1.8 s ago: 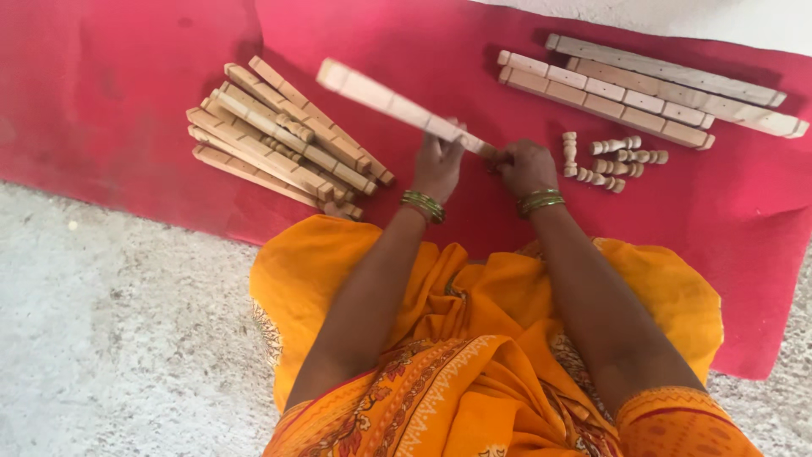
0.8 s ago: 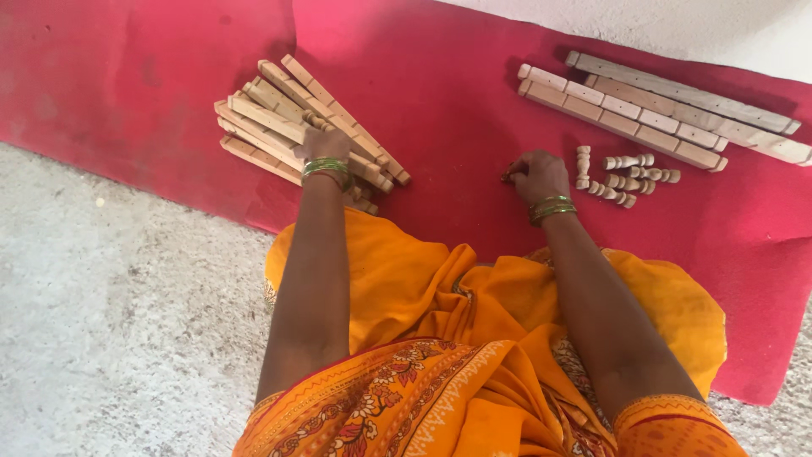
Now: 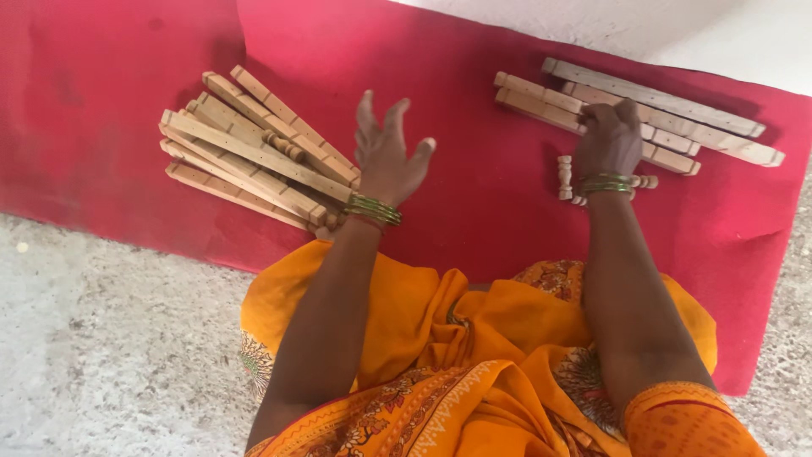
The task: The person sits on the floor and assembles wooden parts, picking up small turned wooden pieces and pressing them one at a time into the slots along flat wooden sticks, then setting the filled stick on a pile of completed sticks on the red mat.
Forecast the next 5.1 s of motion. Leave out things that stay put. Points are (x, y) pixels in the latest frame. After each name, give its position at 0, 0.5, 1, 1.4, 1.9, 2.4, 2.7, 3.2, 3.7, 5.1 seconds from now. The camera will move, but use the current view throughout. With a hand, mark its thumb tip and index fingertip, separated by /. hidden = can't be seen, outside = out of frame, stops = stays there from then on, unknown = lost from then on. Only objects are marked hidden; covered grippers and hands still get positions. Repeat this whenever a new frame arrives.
pinkish grooved wooden stick: (596, 132) (596, 138) (593, 143) (584, 140) (493, 148) (486, 194) (448, 203) (417, 199) (440, 190) (441, 186)
small brown rubbing wad: (584, 117) (583, 134) (572, 133) (538, 135) (485, 138) (465, 168) (392, 181) (522, 166) (410, 174) (444, 149)
left hand: (429, 144)/(402, 99) (440, 156)/(416, 111) (441, 156)/(417, 113) (443, 159)/(428, 122) (449, 152)/(446, 123) (435, 174)/(426, 142) (357, 141)/(398, 147) (349, 121)/(391, 128) (335, 128)/(371, 127) (367, 129)/(401, 126)
right hand: (592, 116)/(583, 116) (591, 145)/(582, 138) (577, 132)/(569, 132) (557, 138)/(556, 127) (483, 141)/(481, 130) (468, 176)/(473, 160) (404, 190)/(404, 177) (519, 157)/(520, 155) (416, 160)/(411, 162) (447, 164)/(443, 158)

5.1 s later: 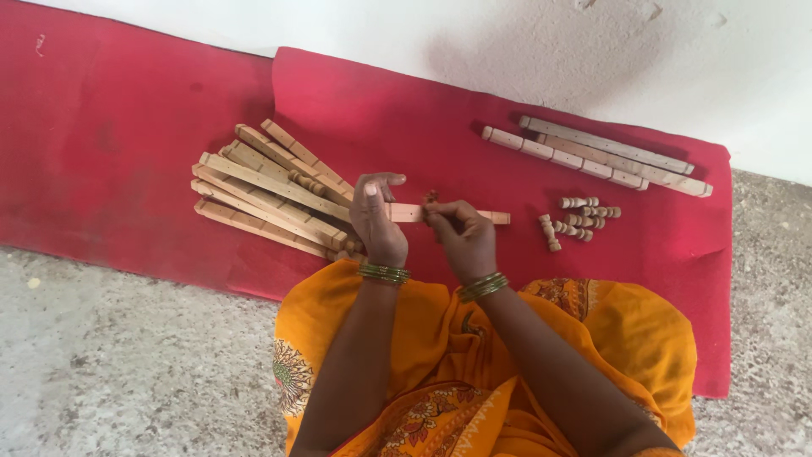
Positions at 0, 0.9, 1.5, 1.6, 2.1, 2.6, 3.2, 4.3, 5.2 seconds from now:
small brown rubbing wad: (430, 204) (472, 214) (457, 211) (421, 209) (493, 217) (507, 216) (434, 213) (462, 211) (500, 214)
left hand: (367, 185)/(395, 183) (350, 181)/(389, 186) (372, 166)/(390, 157) (368, 166)/(386, 156) (364, 170)/(384, 160) (373, 178)/(392, 168) (377, 187)/(409, 182) (374, 186)/(404, 187) (368, 191)/(395, 186)
right hand: (432, 217)/(429, 212) (469, 212)/(468, 210) (457, 207)/(456, 203) (423, 212)/(421, 207) (492, 217)/(488, 213) (505, 212)/(506, 203) (433, 209)/(430, 207) (460, 202)/(459, 203) (499, 207)/(495, 200)

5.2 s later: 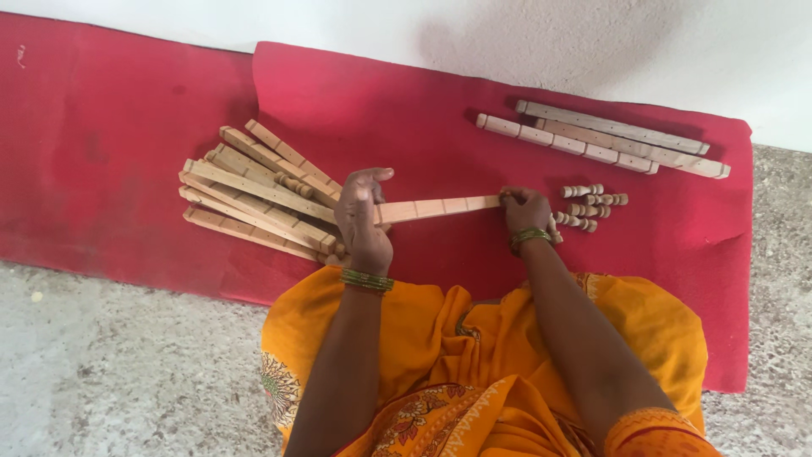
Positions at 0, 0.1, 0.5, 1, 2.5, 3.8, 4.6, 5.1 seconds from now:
pinkish grooved wooden stick: (439, 207) (439, 206) (438, 200) (440, 201) (433, 210) (423, 192) (404, 196) (421, 190)
small brown rubbing wad: (506, 198) (507, 198) (505, 196) (413, 208) (519, 184) (495, 182) (417, 215) (426, 200)
left hand: (360, 186)/(389, 178) (367, 188)/(384, 176) (354, 183)/(370, 158) (370, 189)/(394, 176) (395, 238)/(391, 226) (438, 196)/(438, 165) (364, 121)/(382, 95) (403, 116)/(432, 101)
right hand: (504, 192)/(501, 184) (505, 191)/(503, 184) (504, 191)/(504, 184) (417, 209)/(413, 204) (520, 169)/(521, 161) (496, 167)/(496, 160) (416, 208)/(414, 204) (425, 197)/(427, 195)

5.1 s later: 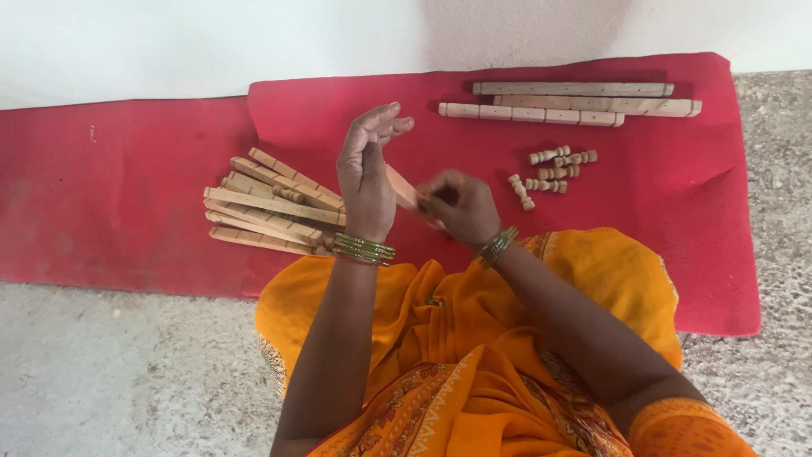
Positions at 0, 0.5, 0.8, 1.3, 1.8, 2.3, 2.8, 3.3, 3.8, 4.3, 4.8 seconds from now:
pinkish grooved wooden stick: (401, 189) (417, 194) (395, 193) (394, 196) (394, 197) (394, 196) (391, 199) (391, 197) (400, 192) (404, 192) (409, 189)
small brown rubbing wad: (424, 199) (411, 176) (439, 218) (452, 223) (452, 222) (453, 223) (443, 214) (445, 218) (432, 207) (438, 210) (432, 201)
left hand: (372, 127)/(395, 108) (391, 128)/(412, 113) (357, 129)/(380, 115) (352, 135)/(375, 122) (351, 137)/(372, 122) (353, 138)/(372, 125) (350, 143)/(371, 129) (354, 141)/(374, 127) (369, 134)/(396, 126) (375, 136)/(402, 127) (385, 135)/(412, 126)
right hand: (422, 197)/(424, 195) (415, 189)/(421, 184) (438, 225)/(439, 220) (451, 224)/(454, 220) (451, 222)/(453, 216) (450, 225)/(457, 219) (447, 215)/(446, 210) (444, 220)/(444, 216) (435, 212)/(435, 208) (440, 210)/(441, 209) (434, 204)/(434, 200)

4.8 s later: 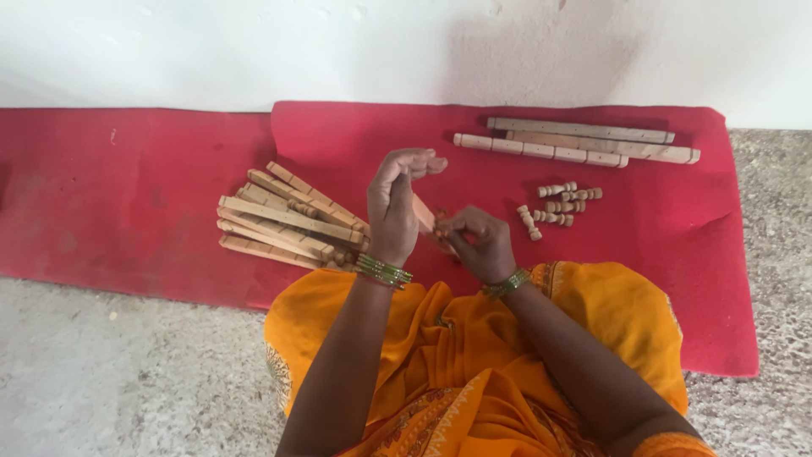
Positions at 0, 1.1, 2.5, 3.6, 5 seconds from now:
pinkish grooved wooden stick: (422, 213) (433, 215) (369, 220) (382, 237) (388, 240)
small brown rubbing wad: (440, 227) (437, 214) (458, 247) (450, 257) (439, 257)
left hand: (405, 161)/(431, 155) (422, 157)/(450, 154) (284, 168)/(299, 163) (332, 177)/(346, 185) (346, 184)/(357, 189)
right hand: (441, 230)/(442, 226) (440, 219)/(441, 217) (460, 244)/(458, 240) (451, 255)/(452, 252) (441, 255)/(440, 254)

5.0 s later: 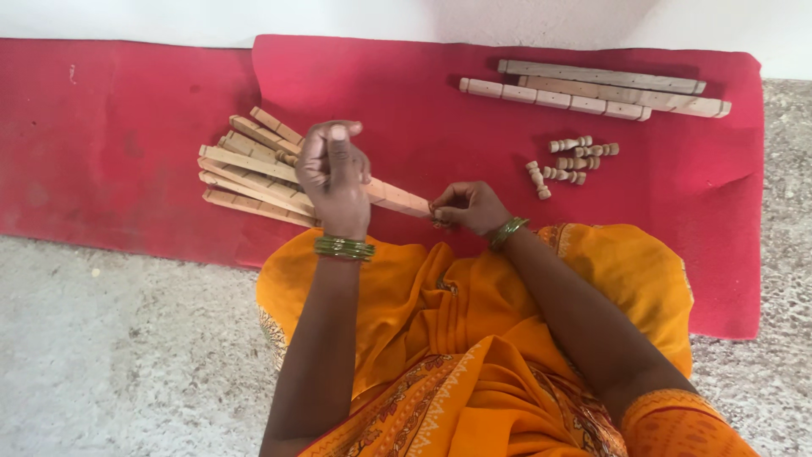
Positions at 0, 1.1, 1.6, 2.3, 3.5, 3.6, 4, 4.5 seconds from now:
pinkish grooved wooden stick: (384, 194) (401, 195) (403, 198) (411, 198) (418, 176) (418, 176) (413, 174) (407, 172)
small brown rubbing wad: (436, 213) (447, 214) (440, 214) (431, 206) (431, 190) (430, 188) (418, 172) (413, 181)
left hand: (337, 131)/(350, 136) (365, 131)/(382, 137) (371, 135)/(389, 139) (385, 138)/(402, 141) (403, 118)/(427, 105) (403, 119)/(430, 106) (406, 125)/(416, 85) (394, 127)/(406, 83)
right hand: (438, 211)/(437, 210) (446, 206)/(446, 204) (438, 206)/(435, 205) (434, 200)/(432, 201) (437, 183)/(436, 186) (437, 183)/(436, 184) (426, 168)/(426, 170) (419, 172)/(420, 174)

